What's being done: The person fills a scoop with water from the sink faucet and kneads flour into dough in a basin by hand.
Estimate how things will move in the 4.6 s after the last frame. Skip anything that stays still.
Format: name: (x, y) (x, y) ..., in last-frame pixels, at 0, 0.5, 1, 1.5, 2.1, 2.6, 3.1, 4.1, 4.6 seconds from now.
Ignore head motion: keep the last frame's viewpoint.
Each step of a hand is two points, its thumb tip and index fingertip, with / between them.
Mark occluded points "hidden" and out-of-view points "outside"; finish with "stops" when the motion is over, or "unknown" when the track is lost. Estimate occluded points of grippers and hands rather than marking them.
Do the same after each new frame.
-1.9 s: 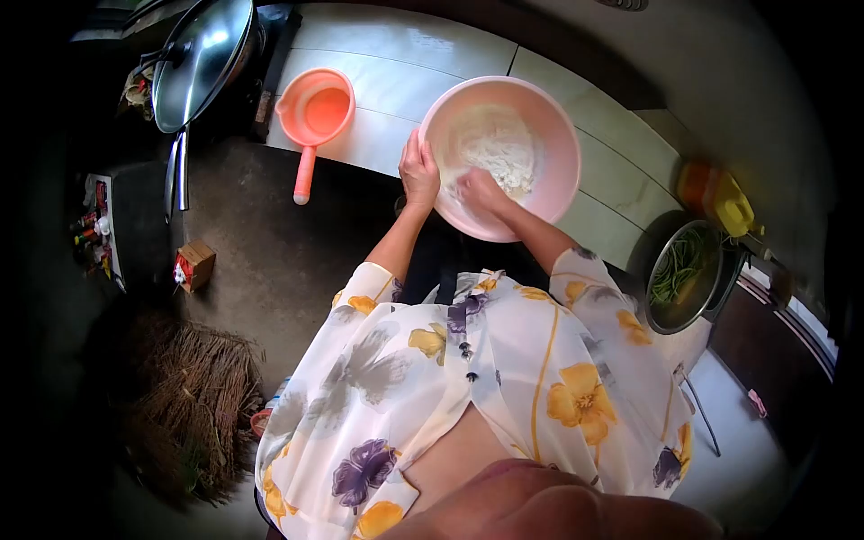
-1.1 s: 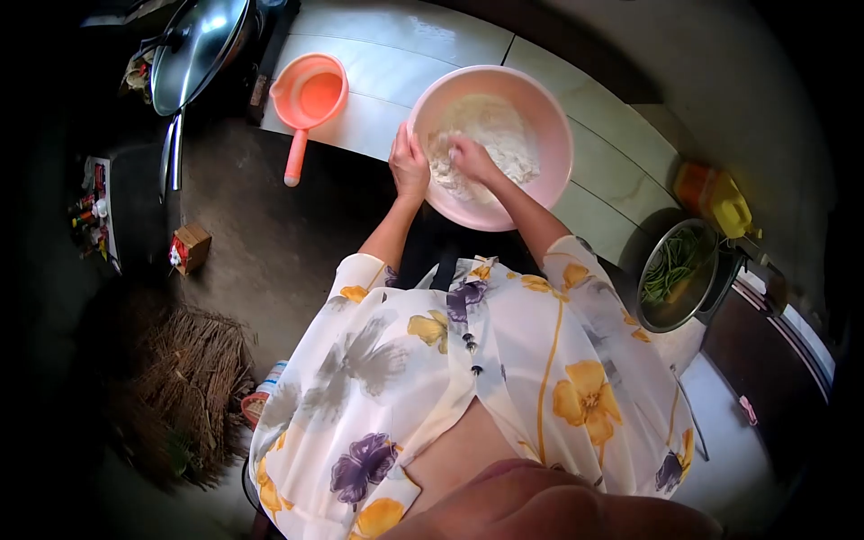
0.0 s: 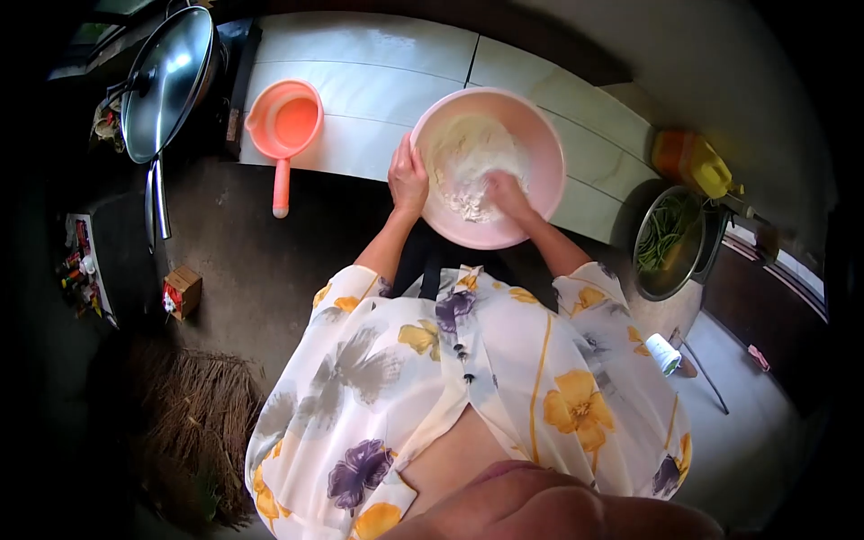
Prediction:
pink plastic basin: (487, 167) (492, 169) (495, 172) (495, 171) (504, 175) stops
crumbly flour dough: (474, 169) (477, 178) (480, 177) (478, 163) (480, 166) (485, 166) (491, 163) (490, 169) (484, 182)
left hand: (416, 148)/(408, 134) (421, 149)/(414, 133) (424, 147)/(418, 133) (426, 150)/(418, 135) (434, 153)/(428, 137) stops
right hand: (486, 184)/(483, 179) (481, 170)/(475, 165) (507, 189)/(512, 172) (471, 191)/(475, 180) (469, 171)/(471, 165) (465, 220)/(462, 215) (446, 174)/(444, 167) (466, 190)/(464, 177) (478, 187)/(475, 178)

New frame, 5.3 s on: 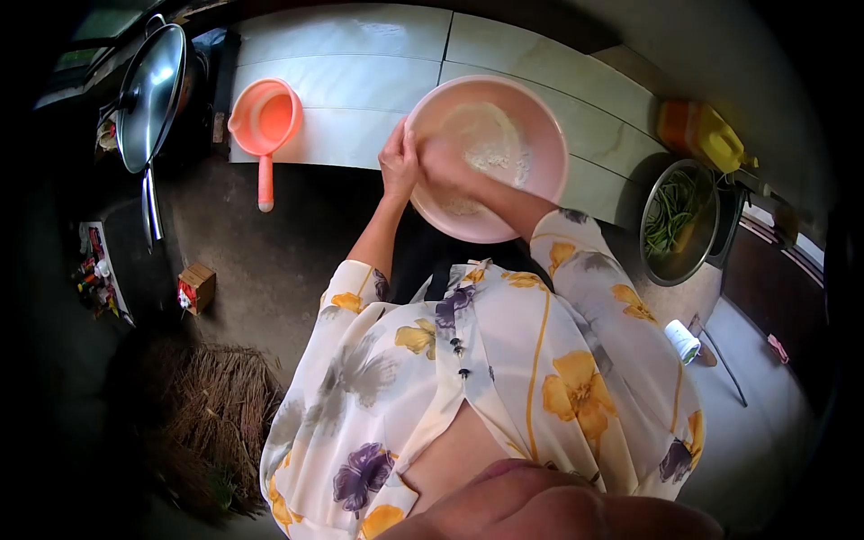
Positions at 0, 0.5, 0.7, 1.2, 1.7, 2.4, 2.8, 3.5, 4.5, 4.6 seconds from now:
crumbly flour dough: (483, 161) (473, 174) (474, 176) (465, 174) (465, 184) (465, 183) (468, 183) (457, 176) (457, 144) (461, 149)
right hand: (419, 169)/(420, 165) (501, 118)/(510, 124) (478, 162)/(476, 158) (481, 157)/(475, 160) (497, 120)/(491, 118) (483, 170)/(479, 168) (505, 171)/(502, 171) (476, 156)/(473, 145) (438, 190)/(438, 178) (445, 197)/(444, 189)

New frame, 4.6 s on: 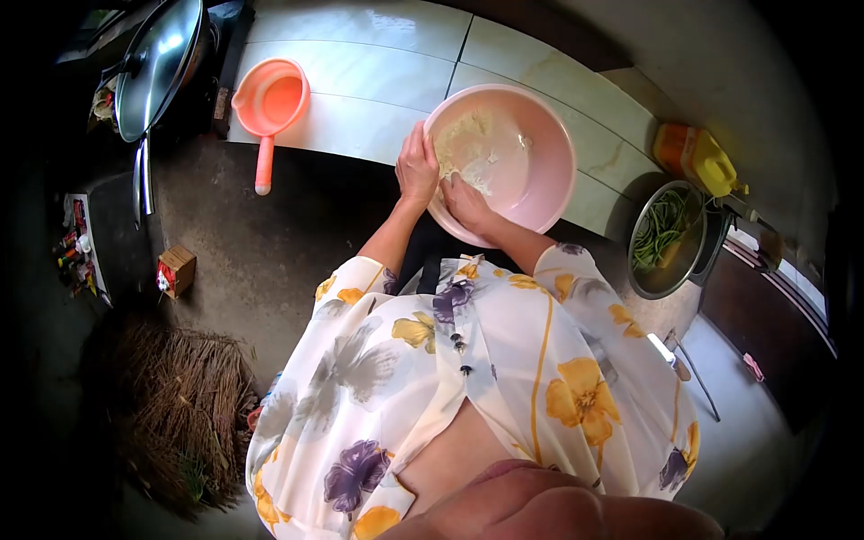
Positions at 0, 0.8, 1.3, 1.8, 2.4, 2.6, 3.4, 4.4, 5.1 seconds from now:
crumbly flour dough: (467, 150) (459, 155) (460, 161) (468, 168) (470, 165) (473, 157) (486, 184) (474, 159) (476, 154)
left hand: (427, 137)/(422, 121) (429, 137)/(422, 120) (430, 136)/(422, 120) (429, 134)/(424, 119) (431, 132)/(426, 117) (431, 131)/(425, 116) (431, 129)/(423, 114) (436, 121)/(431, 105) (427, 124)/(410, 103)
right hand: (447, 196)/(447, 188) (448, 175)/(450, 163) (447, 179)/(448, 172) (450, 188)/(453, 184) (459, 197)/(456, 188) (447, 186)/(448, 178) (495, 212)/(492, 204) (453, 187)/(455, 179) (484, 165)/(481, 150)

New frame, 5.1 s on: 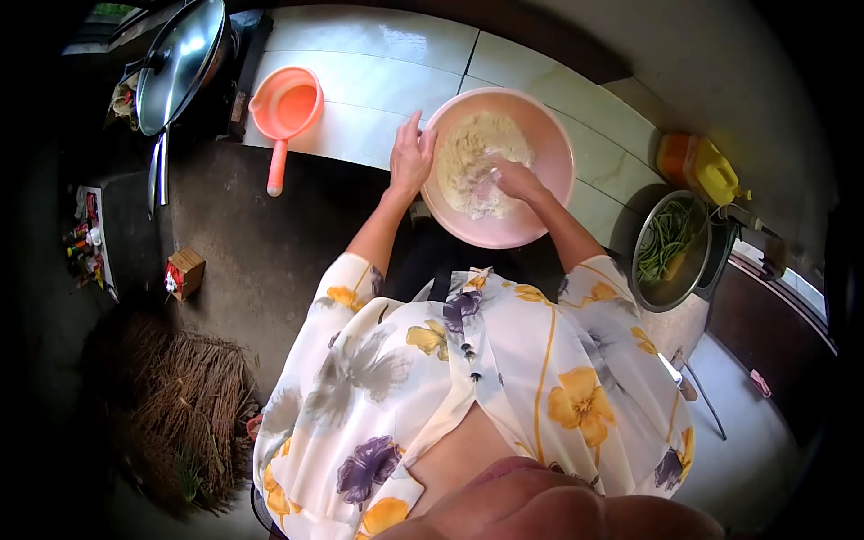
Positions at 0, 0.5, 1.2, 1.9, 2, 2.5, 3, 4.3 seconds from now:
left hand: (433, 131)/(417, 111) (429, 158)/(416, 141) (428, 147)/(419, 133) (432, 146)/(423, 132) stops
right hand: (489, 174)/(486, 160) (484, 160)/(482, 146) (447, 199)/(440, 181) (470, 189)/(465, 174) (499, 177)/(499, 158) (497, 201)/(499, 191) (482, 137)/(485, 132) (446, 180)/(449, 175)

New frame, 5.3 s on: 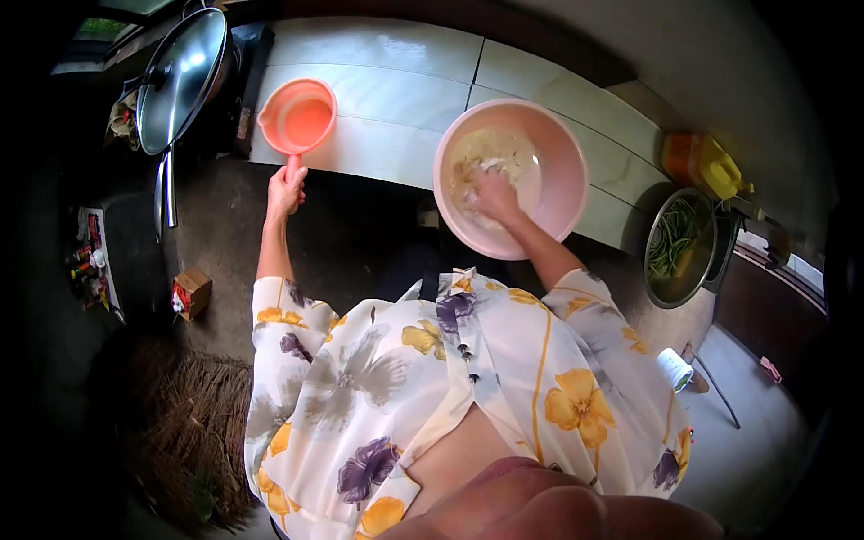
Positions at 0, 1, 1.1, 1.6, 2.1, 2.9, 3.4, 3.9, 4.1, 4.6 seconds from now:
orange plastic water scoop: (297, 119) (438, 129) (440, 128) (442, 119) (435, 109) (436, 112) (440, 110) stops
left hand: (307, 167)/(302, 171) (385, 193)/(373, 170) (386, 190)/(374, 166) (391, 182)/(376, 155) (393, 175)/(374, 152) (388, 178)/(375, 153) (392, 176)/(379, 149) stops
right hand: (480, 189)/(476, 173) (492, 184)/(493, 178) (493, 185)/(493, 180) (493, 186)/(492, 180) (494, 185)/(493, 180) (494, 177)/(495, 173) stops

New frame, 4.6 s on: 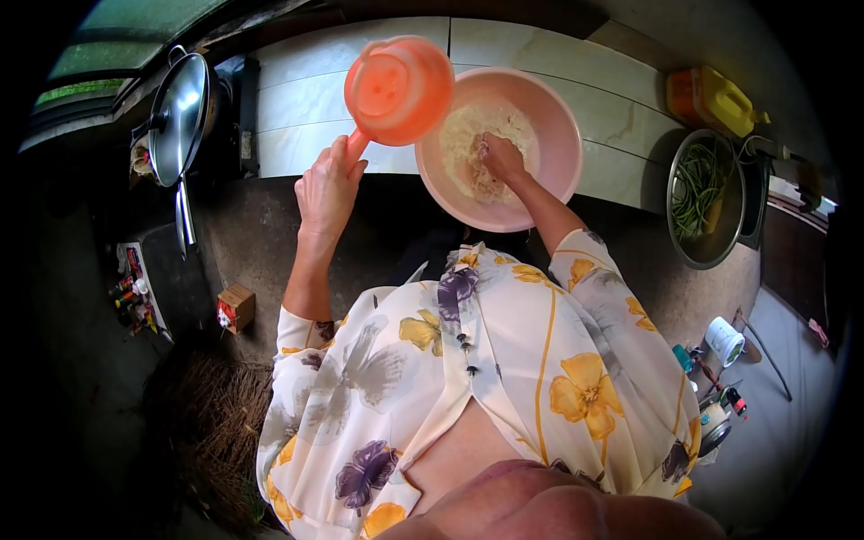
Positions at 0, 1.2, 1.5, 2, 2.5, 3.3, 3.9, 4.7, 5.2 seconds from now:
orange plastic water scoop: (397, 94) (323, 128) stops
left hand: (363, 164)/(344, 140) (338, 174)/(335, 178) (323, 155)/(308, 152) (424, 132)/(417, 121) (427, 130)/(419, 118) (432, 127)/(426, 116) (435, 130)/(428, 119) (435, 125)/(426, 113) (436, 124)/(430, 112)
right hand: (484, 149)/(485, 143) (467, 149)/(460, 137) (469, 140)/(465, 133) (453, 184)/(450, 182) (454, 180)/(452, 178) (438, 143)/(438, 147) (471, 154)/(474, 144) (446, 159)/(453, 150) (508, 196)/(514, 193)

